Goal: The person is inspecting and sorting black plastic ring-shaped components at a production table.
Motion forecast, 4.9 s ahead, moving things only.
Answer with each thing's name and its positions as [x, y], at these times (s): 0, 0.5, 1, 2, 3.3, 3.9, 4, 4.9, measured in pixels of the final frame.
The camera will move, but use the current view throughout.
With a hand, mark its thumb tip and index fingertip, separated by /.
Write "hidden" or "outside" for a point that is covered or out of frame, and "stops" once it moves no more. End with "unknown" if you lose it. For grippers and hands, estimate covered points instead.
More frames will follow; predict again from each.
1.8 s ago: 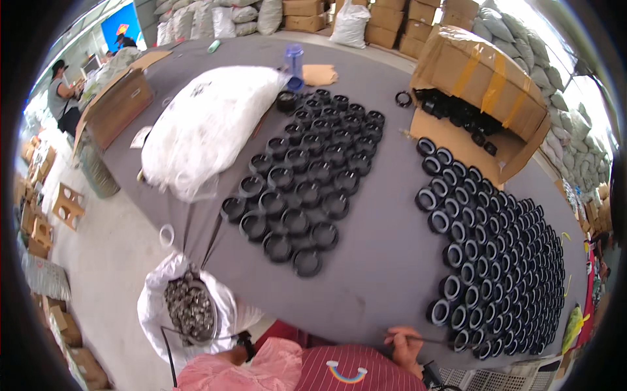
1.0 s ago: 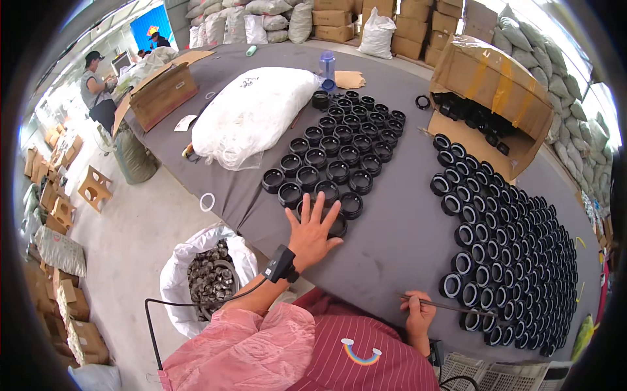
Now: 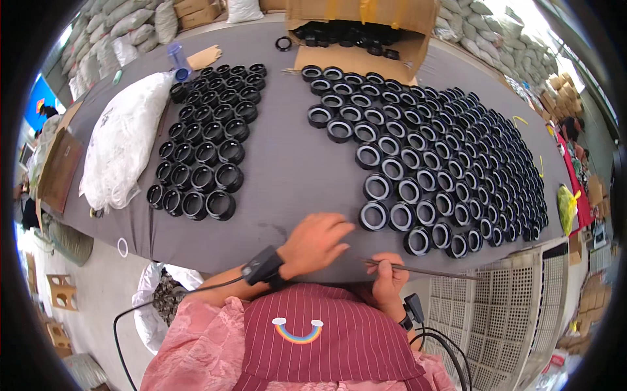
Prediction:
thin metal rod tool: [423, 271] [412, 267] [388, 266] [373, 258] [413, 253] [395, 272] [393, 272] [373, 252]
black plastic ring: [373, 216] [332, 242] [324, 243] [322, 240] [276, 205] stops
black plastic ring: [378, 187] [378, 187] [378, 187] [378, 187] [375, 192] [331, 247] stops
left hand: [342, 250]/[350, 227] [323, 264]/[326, 250] [314, 265]/[315, 255] [315, 261]/[319, 234] [366, 214]/[367, 200] [318, 266]/[320, 253] [318, 265]/[320, 253] [323, 269]/[321, 256]
right hand: [379, 261]/[371, 258] [371, 256]/[367, 253] [334, 260]/[336, 258] [330, 254]/[327, 249] [376, 249]/[368, 252] [341, 260]/[337, 258] [341, 261]/[336, 259] [338, 254]/[335, 254]

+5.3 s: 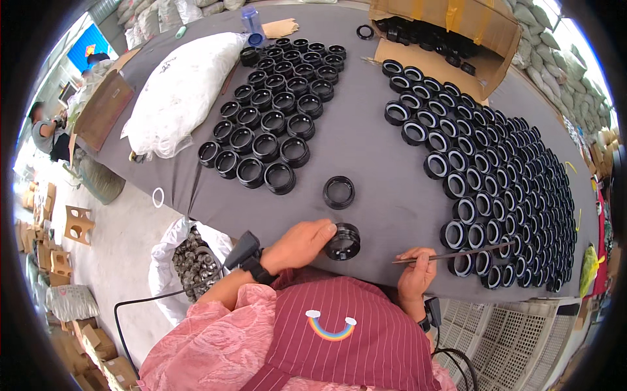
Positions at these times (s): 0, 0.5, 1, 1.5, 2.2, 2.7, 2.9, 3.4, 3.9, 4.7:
thin metal rod tool: [453, 254] [453, 248] [452, 244] [450, 241] [451, 243] [439, 241] [437, 247] [456, 255] [435, 268] [428, 273]
black plastic ring: [339, 192] [339, 192] [291, 211] [192, 179] [199, 170] stops
black plastic ring: [343, 241] [355, 235] [317, 241] [217, 191] [214, 183] stops
black plastic ring: [397, 113] [397, 113] [397, 113] [397, 113] [397, 113] [397, 113] [394, 113] [350, 190] [351, 203] [351, 203]
black plastic ring: [414, 133] [414, 133] [414, 133] [414, 133] [414, 133] [414, 133] [408, 133] [376, 213] [374, 231] [373, 231]
left hand: [336, 231]/[329, 233] [355, 220]/[347, 190] [308, 232]/[309, 208] [214, 185]/[200, 170] [237, 190]/[205, 160] [388, 161]/[394, 133] [398, 144]/[407, 127] [360, 232]/[366, 218] [360, 255]/[364, 225] [357, 250]/[358, 243]
right hand: [424, 253]/[414, 256] [419, 250]/[409, 254] [421, 247]/[415, 251] [419, 247]/[411, 251] [413, 251]/[407, 257] [404, 247]/[395, 253] [405, 251]/[395, 256] [409, 247]/[400, 249] [384, 247]/[382, 240] [387, 237]/[390, 235]

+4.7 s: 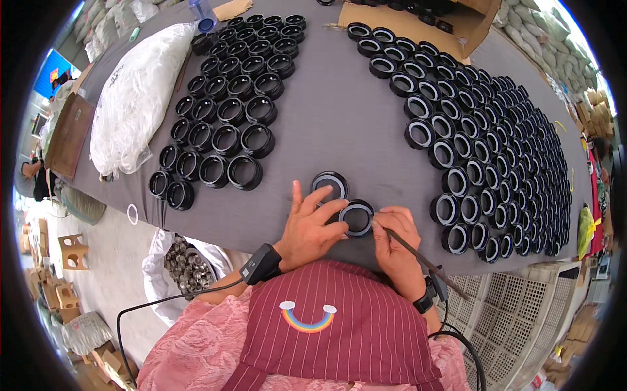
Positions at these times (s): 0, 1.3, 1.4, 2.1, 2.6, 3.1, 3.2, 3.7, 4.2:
thin metal rod tool: [421, 259] [434, 219] [434, 220] [426, 255] [419, 269] [451, 231] [452, 233] [436, 246] [442, 244]
black plastic ring: [329, 187] [329, 187] [329, 187] [359, 236] [361, 237] [366, 245] [362, 231] [371, 235] [317, 226]
black plastic ring: [357, 218] [276, 217] stops
left hand: [342, 238]/[342, 230] [319, 217]/[306, 178] [327, 213]/[316, 174] [343, 256]/[349, 242] [344, 254]/[348, 242] [351, 247]/[346, 239] [352, 240]/[343, 238] [364, 247]/[371, 214] [320, 251]/[319, 221]
right hand: [373, 223]/[375, 221] [391, 217]/[383, 218] [390, 217]/[383, 218] [362, 247]/[364, 246] [372, 238]/[374, 236] [416, 228]/[405, 230] [421, 230]/[411, 232] [404, 229]/[397, 228] [403, 231]/[396, 225]

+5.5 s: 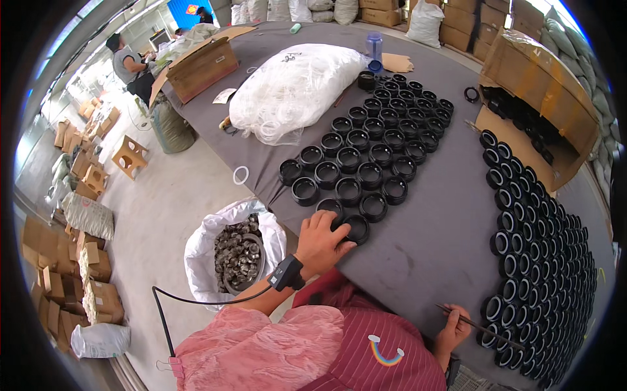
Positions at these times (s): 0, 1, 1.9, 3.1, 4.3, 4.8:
thin metal rod tool: [480, 327] [482, 328] [471, 373] [468, 342] [472, 342] [467, 340]
black plastic ring: [493, 309] [493, 309] [495, 309] [435, 309] [437, 257] [443, 234]
left hand: [352, 247]/[350, 229] [394, 232]/[399, 204] [477, 319]/[497, 293] [403, 319]/[411, 312] [424, 243]/[414, 235] [429, 230]/[444, 211]
right hand: [454, 311]/[452, 306] [451, 311]/[446, 308] [459, 342]/[462, 337] [431, 324]/[433, 326] [447, 323]/[443, 322] [438, 320]/[436, 321]

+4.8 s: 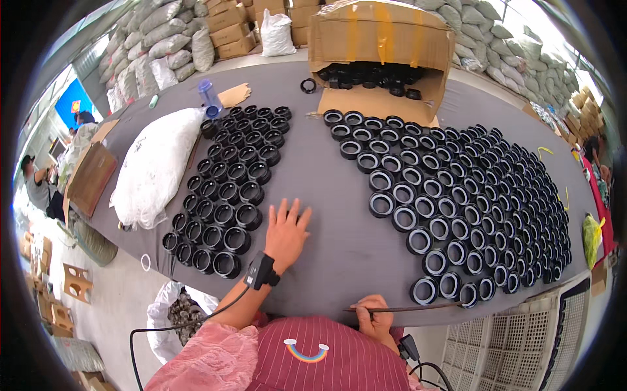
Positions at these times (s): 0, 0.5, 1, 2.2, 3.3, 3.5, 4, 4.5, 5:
thin metal rod tool: [404, 308] [407, 311] [394, 315] [387, 284] [397, 299] [403, 305] [386, 309] [393, 313] [383, 280]
black plastic ring: [297, 232] [281, 206] stops
black plastic ring: [381, 204] [372, 218] [334, 286] [328, 288] [290, 225] stops
black plastic ring: [381, 181] [381, 181] [381, 181] [381, 181] [369, 195] [345, 245] [332, 285] [332, 286] [337, 285]
left hand: [305, 232]/[307, 210] [366, 234]/[368, 224] [323, 306]/[325, 296] [328, 306]/[328, 280] [368, 212]/[366, 202] [342, 265]/[341, 254] [323, 303]/[324, 293] [331, 301]/[332, 292] [339, 298]/[338, 271]
right hand: [359, 306]/[357, 307] [358, 310]/[356, 310] [349, 305]/[348, 300] [354, 289]/[347, 292] [353, 293]/[347, 291] [365, 292]/[361, 288] [338, 299]/[338, 297] [358, 288]/[355, 285] [361, 281]/[355, 280]

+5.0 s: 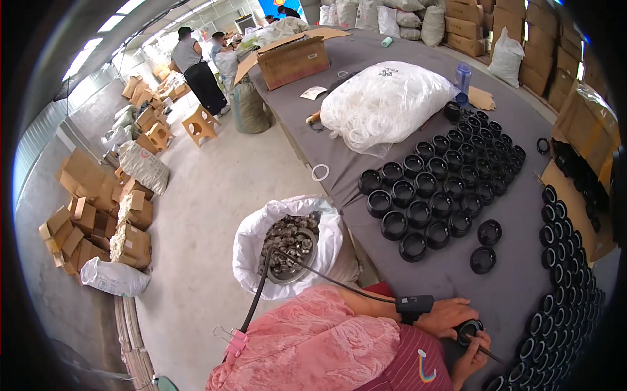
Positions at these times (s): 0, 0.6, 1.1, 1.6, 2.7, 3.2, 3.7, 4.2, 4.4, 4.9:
thin metal rod tool: [487, 353] [495, 361] [495, 355] [485, 357] [483, 362] [485, 358] [485, 379] outside [481, 384] [477, 378]
black plastic ring: [489, 232] [489, 232] [491, 227] [511, 221] [513, 207] stops
black plastic ring: [469, 331] [467, 277] hidden hidden hidden [482, 229] stops
black plastic ring: [550, 235] [550, 235] [550, 235] [550, 235] [550, 235] [513, 284] [491, 327] [485, 331] [470, 334] [466, 335]
black plastic ring: [552, 195] [552, 195] [552, 195] [552, 195] [543, 197] [531, 240] [525, 281] stops
black plastic ring: [562, 210] [562, 210] [562, 210] [562, 210] [552, 213] [539, 258] [538, 284] stops
black plastic ring: [551, 214] [551, 214] [551, 214] [551, 214] hidden hidden [509, 303] stops
black plastic ring: [560, 231] [560, 231] [560, 231] [560, 231] [560, 231] [533, 281] [527, 307] stops
black plastic ring: [552, 257] [552, 257] [552, 257] [552, 257] [552, 257] [524, 305] [513, 331] stops
left hand: [451, 339]/[473, 320] [457, 306]/[477, 284] [485, 274]/[500, 251] [493, 248]/[506, 234] [550, 224]/[546, 216] [532, 273]/[532, 260] [511, 297]/[524, 282] [467, 342]/[478, 334] [451, 344]/[460, 337] [445, 336]/[454, 331]
right hand: [475, 340]/[472, 336] [480, 345]/[475, 344] [475, 342]/[473, 337] [466, 344]/[462, 343] [462, 342]/[454, 342] [466, 343]/[462, 340] [476, 352]/[475, 348] [485, 365]/[487, 358] [480, 357]/[481, 351] [464, 348]/[464, 346]

